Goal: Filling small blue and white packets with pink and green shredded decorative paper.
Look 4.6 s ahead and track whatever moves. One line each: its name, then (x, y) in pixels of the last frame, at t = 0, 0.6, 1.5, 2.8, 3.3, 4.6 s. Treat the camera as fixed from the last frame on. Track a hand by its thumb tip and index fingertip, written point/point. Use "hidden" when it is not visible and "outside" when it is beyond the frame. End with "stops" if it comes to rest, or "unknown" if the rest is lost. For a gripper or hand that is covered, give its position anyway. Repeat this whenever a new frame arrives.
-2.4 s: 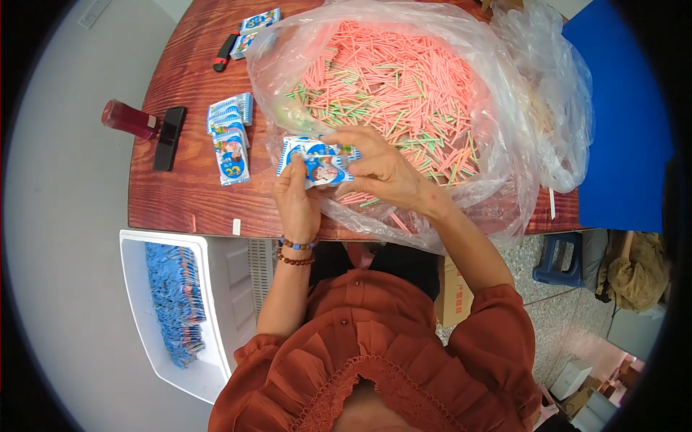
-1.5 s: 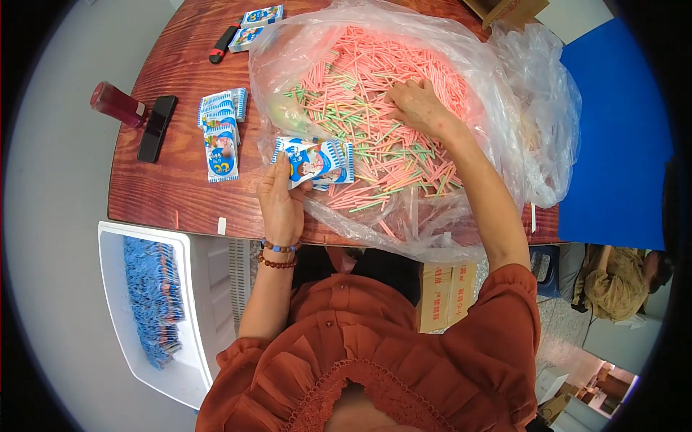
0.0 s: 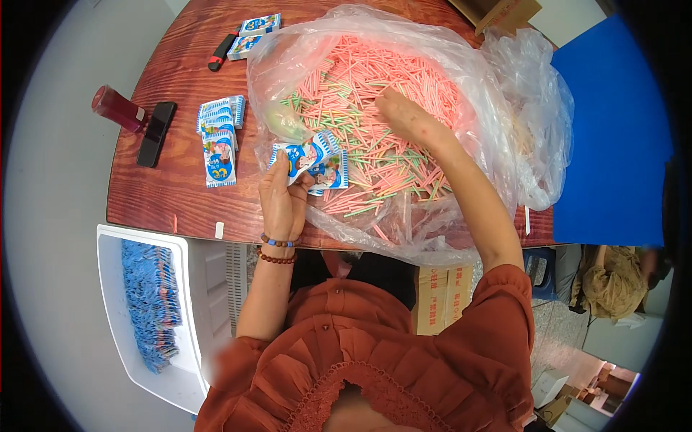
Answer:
blue and white packet: (306, 156) (322, 145) (305, 144) (286, 153) (248, 148) (219, 166)
left hand: (279, 154)/(296, 154) (294, 143)/(314, 144) (279, 147)/(299, 140) (258, 156)/(280, 143) (227, 166)/(234, 153) (295, 166)/(277, 153)
right hand: (379, 114)/(380, 108) (399, 79)/(385, 84) (374, 93)/(358, 86) (301, 140)/(299, 130) (258, 144)/(256, 140) (326, 147)/(330, 150)

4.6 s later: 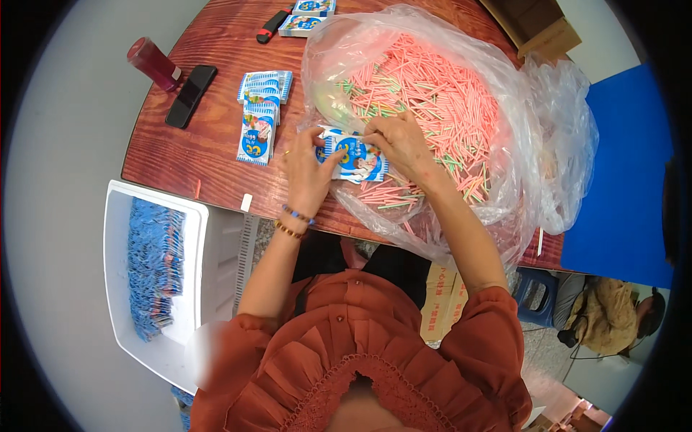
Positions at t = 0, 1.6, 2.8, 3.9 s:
blue and white packet: (353, 156) (351, 152) (350, 154) (356, 137)
left hand: (335, 151)/(319, 136) (331, 136)/(349, 136) (321, 142)/(341, 144) (322, 130)/(344, 129)
right hand: (370, 138)/(372, 141) (371, 177)/(375, 162) (449, 95)/(453, 93) (439, 103)/(420, 102)

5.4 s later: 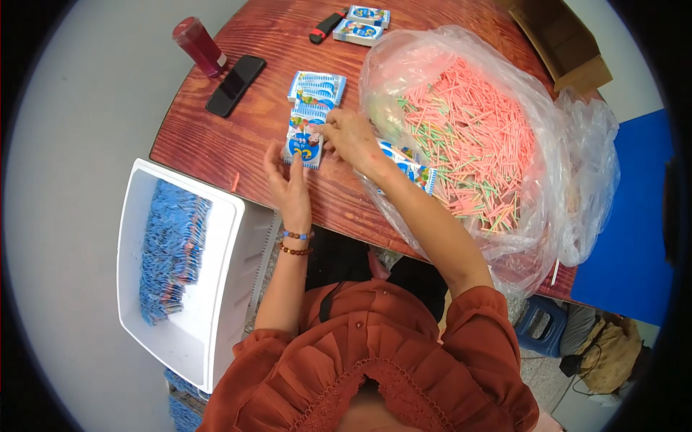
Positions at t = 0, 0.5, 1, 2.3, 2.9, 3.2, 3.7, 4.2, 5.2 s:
blue and white packet: (414, 175) (405, 179) (406, 166) (415, 172) (409, 170) (419, 167) (406, 164) stops
left hand: (294, 154)/(276, 143) (355, 162)/(339, 139) (382, 164)/(373, 159) (395, 157)/(397, 148) (389, 156)/(394, 154) (388, 151)/(398, 153) stops
right hand: (321, 125)/(328, 131) (419, 178)/(429, 171) (425, 155)/(425, 154) (429, 163)/(426, 169) (428, 164)/(422, 168) (451, 174)/(447, 162) (478, 158)/(472, 151) (486, 133)/(486, 132) (485, 138)/(487, 133)

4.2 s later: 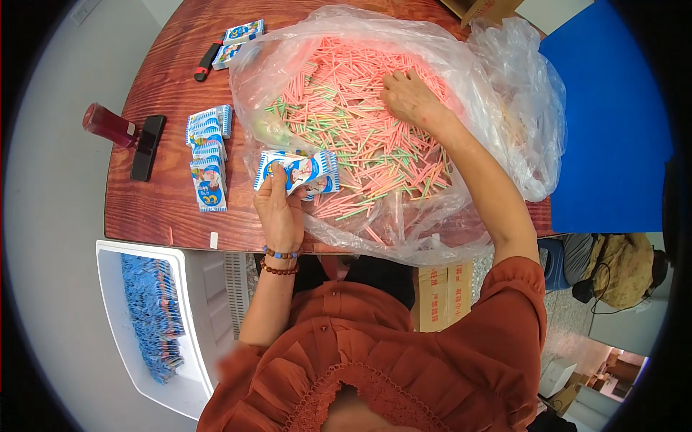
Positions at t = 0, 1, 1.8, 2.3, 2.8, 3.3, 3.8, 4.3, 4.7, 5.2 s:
blue and white packet: (294, 171) (293, 171) (297, 168) (297, 155) (292, 161) (286, 152) (234, 170) (210, 187) (206, 192) (208, 194)
blue and white packet: (322, 184) (322, 184) (322, 184) (322, 184) (322, 184) (322, 184) (322, 184) (322, 184) (309, 175) (308, 168)
bunch of pink paper sticks: hidden hidden (411, 83) (364, 112) (337, 127) hidden hidden hidden hidden hidden
left hand: (273, 166)/(288, 166) (275, 167)/(291, 166) (276, 163)/(294, 165) (270, 154)/(289, 153) (265, 158)/(283, 148) (260, 156)/(275, 140) (225, 178)/(229, 161) (211, 210)/(190, 202) (222, 203)/(195, 193) (292, 165)/(280, 156)
right hand: (392, 100)/(394, 99) (394, 105)/(395, 99) (405, 74)/(403, 79) (378, 96)/(368, 96) (343, 117)/(323, 116) (309, 128)/(291, 109) (249, 164)/(246, 153) (217, 174)/(214, 162) (312, 166)/(315, 150) (315, 156)/(318, 153)

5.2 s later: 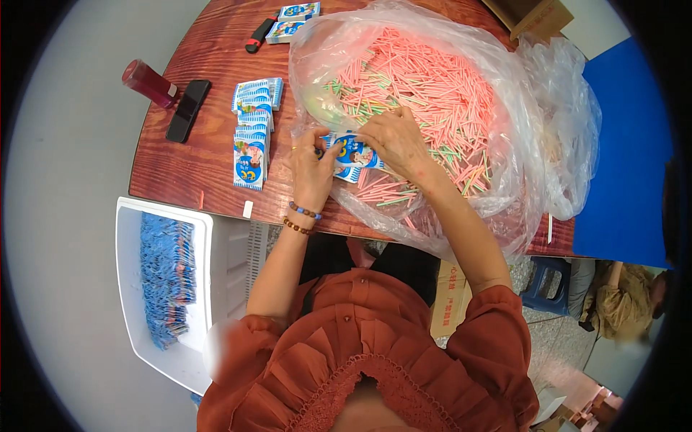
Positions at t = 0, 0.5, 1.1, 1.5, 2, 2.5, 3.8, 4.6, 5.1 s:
blue and white packet: (355, 151) (346, 144) (356, 152) (361, 153) (359, 155) (352, 153) (354, 149) (362, 139) (358, 129)
left hand: (340, 146)/(328, 136) (335, 138)/(332, 130) (331, 142)/(340, 139) (334, 141)/(348, 139) (338, 146)/(347, 144) (331, 145)/(344, 144) (330, 137)/(344, 134) (335, 133)/(347, 124) (331, 129)/(347, 117)
right hand: (364, 140)/(366, 138) (366, 132)/(364, 127) (383, 139)/(377, 148) (381, 163)/(372, 148) (443, 90)/(444, 88) (439, 90)/(441, 87) (421, 110)/(401, 102) (401, 111)/(371, 102) (370, 137)/(370, 120)

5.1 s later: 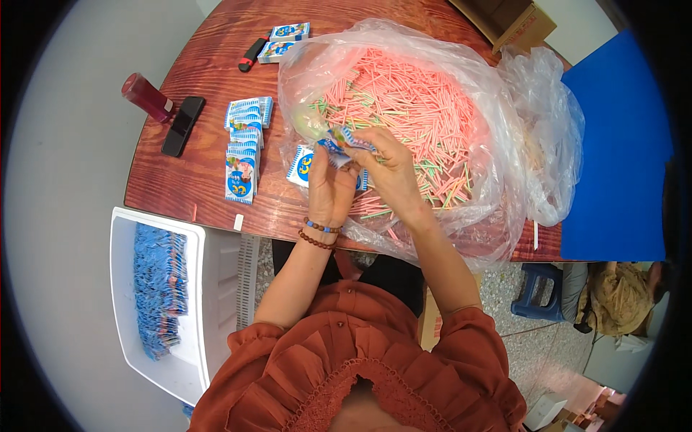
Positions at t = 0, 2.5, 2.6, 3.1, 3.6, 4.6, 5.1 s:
blue and white packet: (342, 145) (244, 185) stops
blue and white packet: hidden (346, 172) (345, 171) (341, 170) (331, 168) stops
left hand: (317, 145)/(333, 134) (333, 163)/(337, 160) (331, 160)/(335, 159) (329, 157)/(341, 165) (316, 158)/(331, 166) stops
right hand: (354, 152)/(353, 136) (360, 168)/(359, 173) (365, 165)/(363, 175) (360, 191)/(359, 177) (405, 132)/(407, 132) (400, 117)/(402, 119) (396, 133)/(398, 127)

